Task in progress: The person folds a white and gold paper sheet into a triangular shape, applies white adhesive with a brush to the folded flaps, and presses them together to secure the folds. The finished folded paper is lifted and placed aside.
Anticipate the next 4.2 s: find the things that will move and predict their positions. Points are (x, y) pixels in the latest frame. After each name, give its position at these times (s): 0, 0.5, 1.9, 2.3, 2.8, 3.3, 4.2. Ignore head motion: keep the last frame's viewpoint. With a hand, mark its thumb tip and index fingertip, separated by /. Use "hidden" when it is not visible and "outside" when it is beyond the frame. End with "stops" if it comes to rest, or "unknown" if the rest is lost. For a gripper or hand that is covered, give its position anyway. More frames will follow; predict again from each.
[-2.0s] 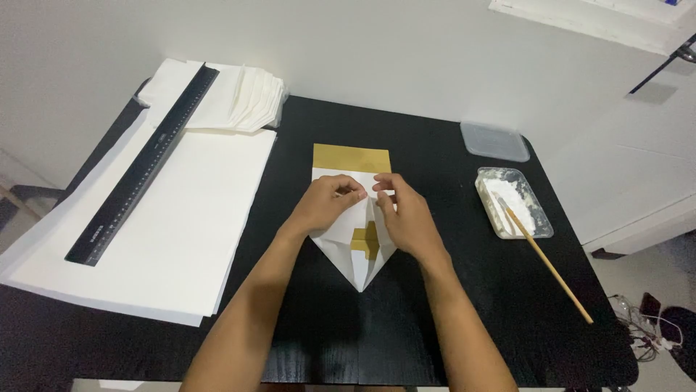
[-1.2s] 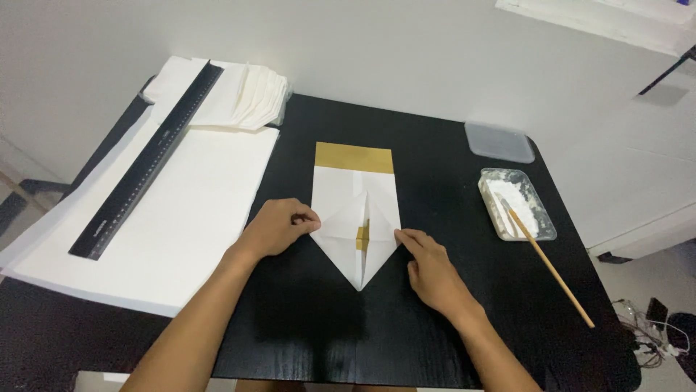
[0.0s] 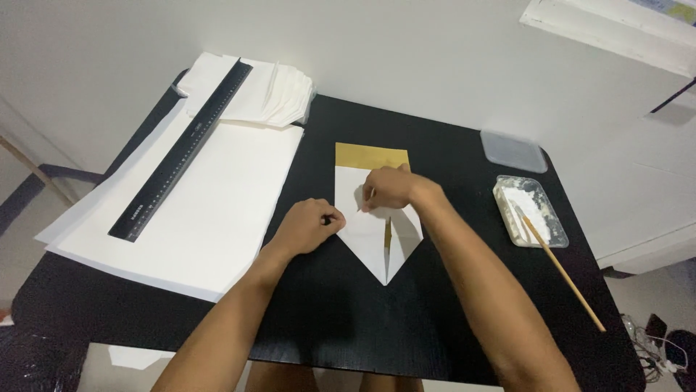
right hand: (366, 205)/(364, 203) (381, 191)/(380, 188) (351, 265)/(356, 238) (373, 292)/(376, 267) (418, 262)/(417, 240) (409, 294)/(391, 274) (355, 208)/(353, 209)

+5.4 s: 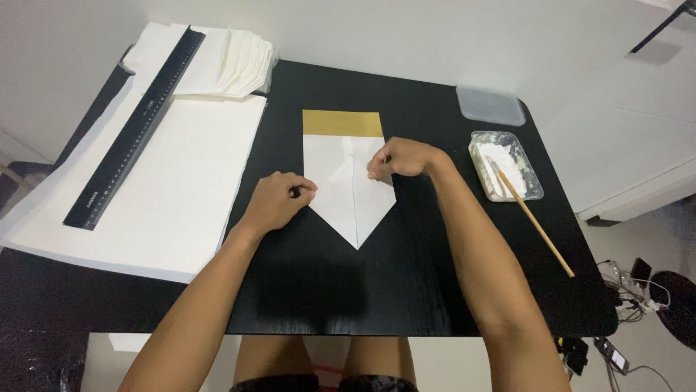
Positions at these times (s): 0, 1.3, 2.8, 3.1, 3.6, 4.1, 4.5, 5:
left hand: (311, 195)/(317, 191) (316, 195)/(315, 191) (367, 185)/(369, 162) (377, 182)/(375, 178) (374, 171)/(378, 172) (337, 184)/(336, 175) (332, 186)/(334, 173) (342, 237)/(338, 232)
right hand: (366, 176)/(369, 177) (373, 193)/(376, 184) (378, 186)/(375, 181) stops

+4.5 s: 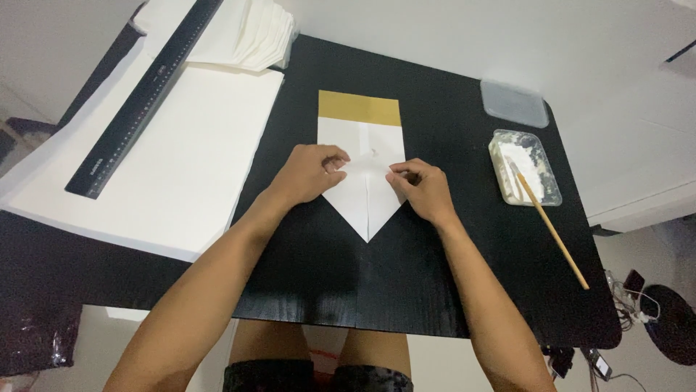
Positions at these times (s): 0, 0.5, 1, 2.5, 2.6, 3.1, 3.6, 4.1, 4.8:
left hand: (343, 173)/(346, 159) (349, 226)/(345, 221) (364, 236)/(362, 234) (351, 173)/(358, 160) (363, 177)/(368, 160) (384, 167)/(389, 164) (371, 174)/(374, 153) (345, 170)/(351, 169) (343, 174)/(347, 174)

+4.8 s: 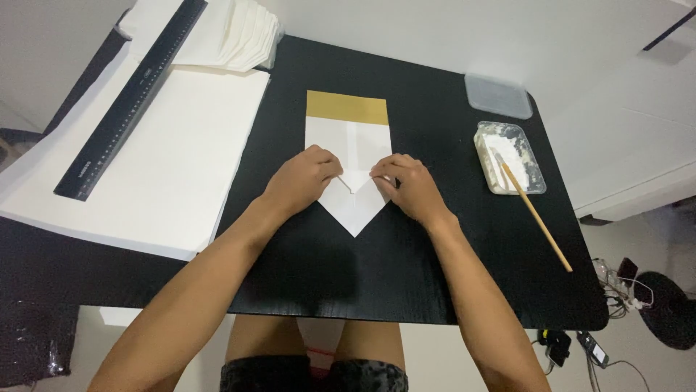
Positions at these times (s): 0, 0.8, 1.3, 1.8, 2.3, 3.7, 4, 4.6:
white and gold folded paper: (349, 160) (351, 159) (351, 156) (353, 158) (353, 155) (358, 147) (361, 152) (358, 153)
wooden-handled glue brush: (530, 207) (530, 207) (530, 207) (530, 207) (561, 158) (568, 157) (576, 168) (538, 169)
left hand: (332, 174)/(336, 175) (338, 180)/(337, 185) (335, 180)/(339, 186) (335, 179)/(335, 176) (335, 176)/(338, 166) (340, 165)/(348, 156) (340, 174)/(348, 162) (339, 177)/(348, 163)
right hand: (376, 180)/(372, 175) (367, 197)/(358, 193) (367, 199)/(358, 195) (457, 239)/(468, 212) (542, 152)/(543, 150) (558, 156)/(553, 153) (563, 163)/(559, 162) (544, 163)/(539, 168)

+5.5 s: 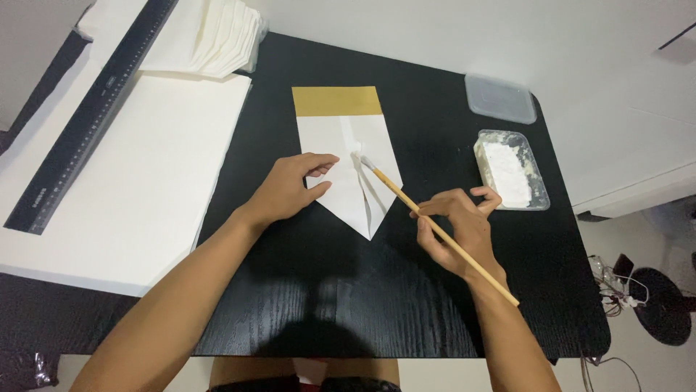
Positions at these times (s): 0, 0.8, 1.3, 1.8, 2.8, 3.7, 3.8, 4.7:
wooden-handled glue brush: (437, 229) (436, 228) (433, 231) (435, 230) (417, 238) stops
right hand: (418, 216)/(415, 213) (417, 215)/(416, 212) (417, 217)/(416, 216) (421, 215)/(414, 215) (403, 227)/(398, 223) (405, 224)/(403, 221) (400, 225)/(400, 223) (403, 225)/(397, 221)

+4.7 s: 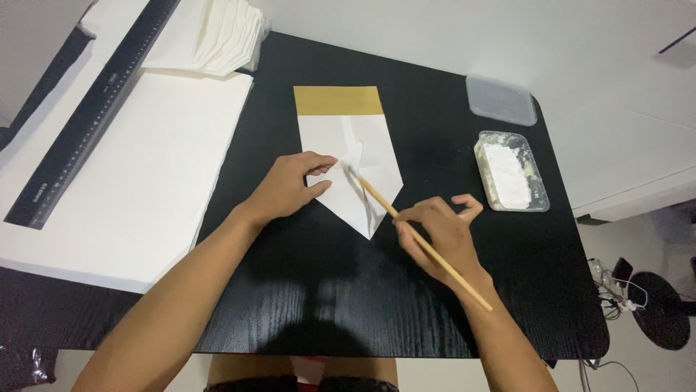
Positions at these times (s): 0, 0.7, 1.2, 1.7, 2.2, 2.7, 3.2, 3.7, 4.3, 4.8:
right hand: (403, 224)/(397, 221) (406, 222)/(405, 218) (414, 217)/(412, 213) (395, 227)/(396, 225) (398, 225)/(404, 221) (408, 220)/(409, 216) (393, 227)/(395, 226) (411, 218)/(409, 213) (404, 222)/(401, 217) (412, 218)/(409, 216)

